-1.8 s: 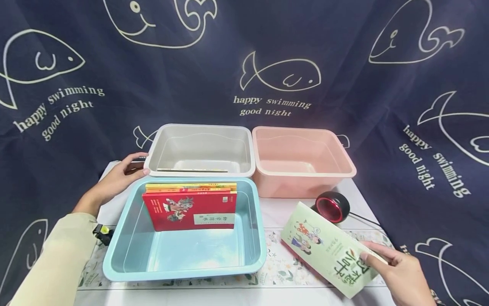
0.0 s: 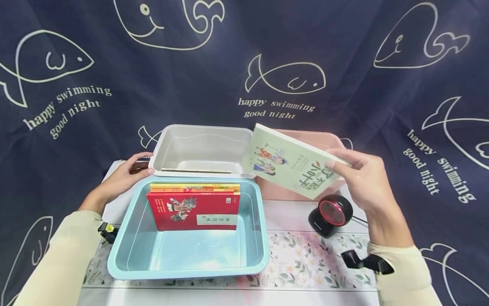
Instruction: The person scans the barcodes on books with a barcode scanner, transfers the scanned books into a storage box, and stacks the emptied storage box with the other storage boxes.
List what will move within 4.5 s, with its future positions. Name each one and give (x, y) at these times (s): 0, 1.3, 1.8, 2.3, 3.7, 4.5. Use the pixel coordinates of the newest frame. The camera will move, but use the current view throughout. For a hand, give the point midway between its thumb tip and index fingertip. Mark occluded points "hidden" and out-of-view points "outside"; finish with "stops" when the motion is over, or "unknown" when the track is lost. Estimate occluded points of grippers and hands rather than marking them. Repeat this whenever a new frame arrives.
pale green book: (295, 162) (215, 138) (200, 151) (199, 159) (192, 170) (196, 167)
right hand: (330, 159) (242, 127) (225, 140) (222, 152) (214, 170) (218, 158)

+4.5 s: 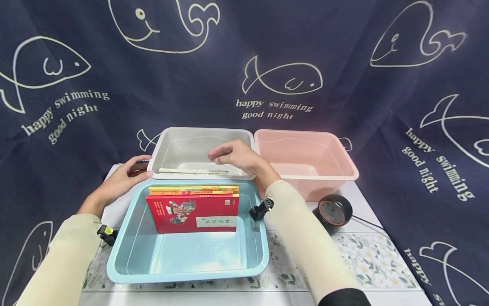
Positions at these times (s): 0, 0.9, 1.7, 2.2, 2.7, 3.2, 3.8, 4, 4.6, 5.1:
red book: (193, 214) (193, 214) (193, 214) (193, 214) (193, 217) (195, 208) (211, 181) (220, 171) (263, 171) (302, 185)
right hand: (216, 159) (230, 196) (217, 203) (214, 204) (213, 202) (219, 191) (243, 165) (254, 157) (299, 161) (342, 181)

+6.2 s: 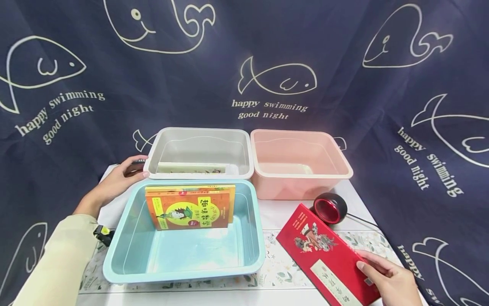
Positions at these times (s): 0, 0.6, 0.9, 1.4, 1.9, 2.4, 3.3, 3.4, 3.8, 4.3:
red book: (330, 258) (329, 244) (326, 216) (309, 174) (273, 150) (240, 136) (209, 129) (208, 132) (199, 144) (193, 154)
right hand: (360, 257) (363, 243) (364, 216) (351, 169) (307, 138) (268, 121) (231, 115) (229, 118) (220, 131) (213, 147)

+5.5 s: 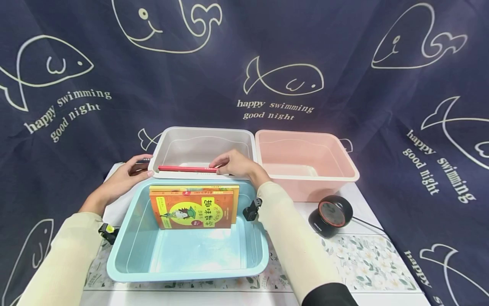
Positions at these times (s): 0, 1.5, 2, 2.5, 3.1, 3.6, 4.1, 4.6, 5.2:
orange and yellow book: (193, 210) (193, 210) (192, 210) (192, 211) (191, 213) (192, 216) (190, 216) (199, 197) (222, 178)
right hand: (217, 171) (229, 193) (220, 195) (212, 199) (210, 201) (210, 201) (213, 200) (226, 182) (255, 166)

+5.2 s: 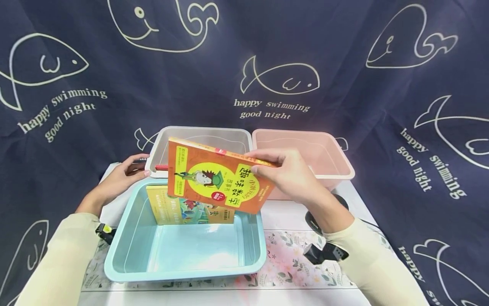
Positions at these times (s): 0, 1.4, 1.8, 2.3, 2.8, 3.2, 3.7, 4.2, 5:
orange and yellow book: (220, 177) (305, 194) (321, 213) (327, 250) (328, 259) (328, 241) (322, 198) (306, 174) (263, 145)
right hand: (252, 165) (340, 192) (362, 214) (358, 248) (361, 258) (361, 241) (360, 197) (344, 170) (293, 135)

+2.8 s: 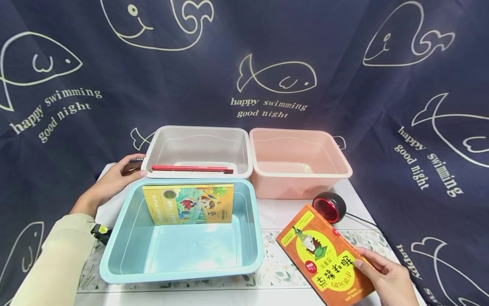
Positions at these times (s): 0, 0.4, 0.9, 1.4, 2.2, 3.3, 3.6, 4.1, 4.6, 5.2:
orange and yellow book: (326, 258) (326, 240) (319, 197) (304, 174) (260, 145) (202, 140) (201, 134) (197, 139) (185, 156) (184, 163)
right hand: (359, 257) (359, 240) (357, 196) (341, 169) (290, 134) (227, 124) (225, 119) (218, 125) (205, 150) (203, 163)

